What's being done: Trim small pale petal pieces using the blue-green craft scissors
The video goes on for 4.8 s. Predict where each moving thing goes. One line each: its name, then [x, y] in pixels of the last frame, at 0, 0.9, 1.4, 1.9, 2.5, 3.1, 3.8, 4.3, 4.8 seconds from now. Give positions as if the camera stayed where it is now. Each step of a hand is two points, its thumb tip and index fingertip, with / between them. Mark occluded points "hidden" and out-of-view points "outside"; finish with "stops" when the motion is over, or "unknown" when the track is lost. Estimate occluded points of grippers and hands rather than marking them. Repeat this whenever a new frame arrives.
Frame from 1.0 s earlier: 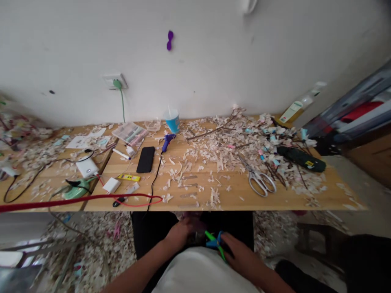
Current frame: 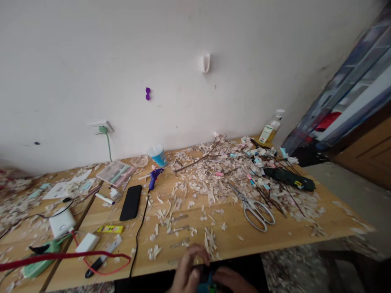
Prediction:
blue-green craft scissors: [210, 285] [212, 276] [214, 272] [216, 285] [191, 265] [188, 261] [192, 262] [194, 263] [195, 264]
small pale petal piece: hidden [192, 184] [182, 201] [176, 215] [173, 237] [175, 244] [175, 246] [180, 248] [181, 251]
left hand: [195, 272]/[207, 261] [193, 182]/[192, 184] [183, 202]/[183, 205] [176, 217]/[174, 218] [174, 240]/[172, 231] [176, 246]/[176, 241] [177, 246]/[178, 243] [182, 250]/[184, 247] [185, 255]/[187, 252]
right hand: outside/[210, 287] [218, 250]/[213, 242] [225, 274]/[220, 266] outside/[214, 279] [191, 282]/[191, 266] [193, 282]/[190, 270] [196, 280]/[193, 269] [198, 283]/[195, 272] [201, 284]/[196, 272]

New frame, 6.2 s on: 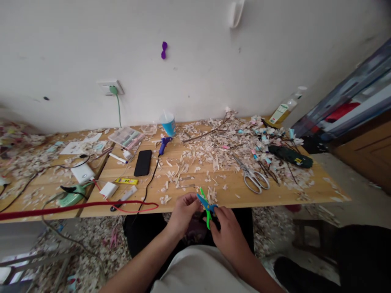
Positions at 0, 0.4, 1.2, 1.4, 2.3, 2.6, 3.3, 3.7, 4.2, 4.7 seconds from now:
left hand: [204, 200]/[203, 201] [203, 200]/[201, 199] [203, 201]/[200, 200] [202, 198]/[201, 199] [204, 198]/[204, 200] [203, 197]/[203, 199] [204, 199]/[203, 200] [201, 197]/[203, 200] [199, 197]/[202, 200] [195, 198]/[200, 200]

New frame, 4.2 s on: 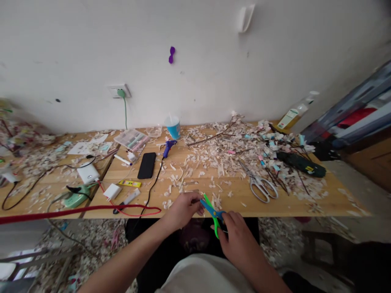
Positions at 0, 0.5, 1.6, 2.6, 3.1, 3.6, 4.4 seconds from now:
blue-green craft scissors: [214, 214] [214, 215] [220, 216] [216, 223] [220, 219] [218, 223] [216, 224]
small pale petal piece: [202, 201] [202, 200] [202, 207] stops
left hand: [204, 204]/[207, 208] [200, 205]/[205, 208] [207, 210]/[203, 214] [205, 213]/[209, 213] [207, 210]/[205, 213] [204, 213]/[207, 215] [202, 212]/[204, 216]
right hand: [220, 226]/[218, 220] [221, 227]/[217, 223] [222, 229]/[220, 224] [221, 235]/[223, 234] [227, 230]/[225, 230] [224, 235]/[225, 233] [222, 235]/[225, 235]

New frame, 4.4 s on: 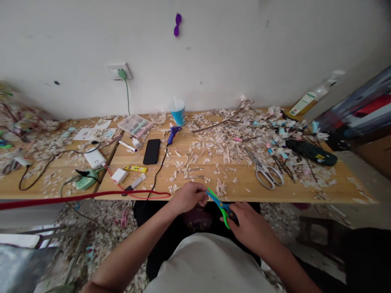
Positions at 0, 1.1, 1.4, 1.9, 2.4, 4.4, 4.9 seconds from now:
blue-green craft scissors: [221, 207] [225, 204] [223, 207] [222, 208] [224, 203] [222, 216] [227, 218]
left hand: [208, 195]/[209, 199] [209, 195]/[208, 200] [206, 198]/[209, 202] [206, 197]/[206, 203] [203, 190]/[203, 196] [179, 178]/[176, 167] [174, 157]/[177, 152]

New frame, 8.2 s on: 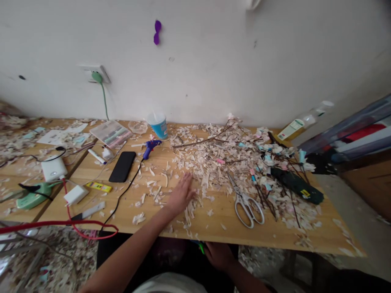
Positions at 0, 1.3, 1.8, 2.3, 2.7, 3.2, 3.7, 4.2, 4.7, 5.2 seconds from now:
pale pink petal piece: hidden hidden hidden hidden hidden hidden hidden hidden [217, 168] [201, 174]
left hand: [194, 190]/[192, 175] [208, 219]/[212, 203] [212, 184]/[211, 169] [211, 161]/[209, 151] [202, 157]/[207, 146] [210, 167]/[214, 165] [199, 160]/[201, 151] [199, 165]/[208, 159] [218, 175]/[219, 174] [204, 172]/[201, 177]

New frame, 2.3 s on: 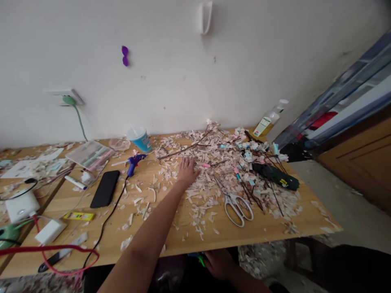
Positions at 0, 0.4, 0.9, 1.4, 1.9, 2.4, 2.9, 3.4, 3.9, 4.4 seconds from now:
blue-green craft scissors: [200, 258] [198, 257] [198, 258] [198, 257] [199, 256] [199, 256] [198, 255] outside outside [167, 289]
pale pink petal piece: hidden hidden hidden hidden hidden [202, 174] [185, 183] [132, 248] outside outside
left hand: [197, 167]/[194, 158] [187, 165]/[190, 154] [196, 174]/[200, 171] [184, 169]/[185, 160] [184, 173]/[193, 167] [204, 180]/[205, 180] [187, 181]/[186, 186] [122, 260]/[132, 249] outside outside
right hand: [203, 262]/[198, 248] [202, 263]/[195, 247] [203, 263]/[196, 249] [203, 263]/[196, 247] [204, 262]/[196, 247] [204, 262]/[196, 247] [203, 259]/[195, 247] outside/[183, 270] outside/[144, 276] outside/[159, 265]

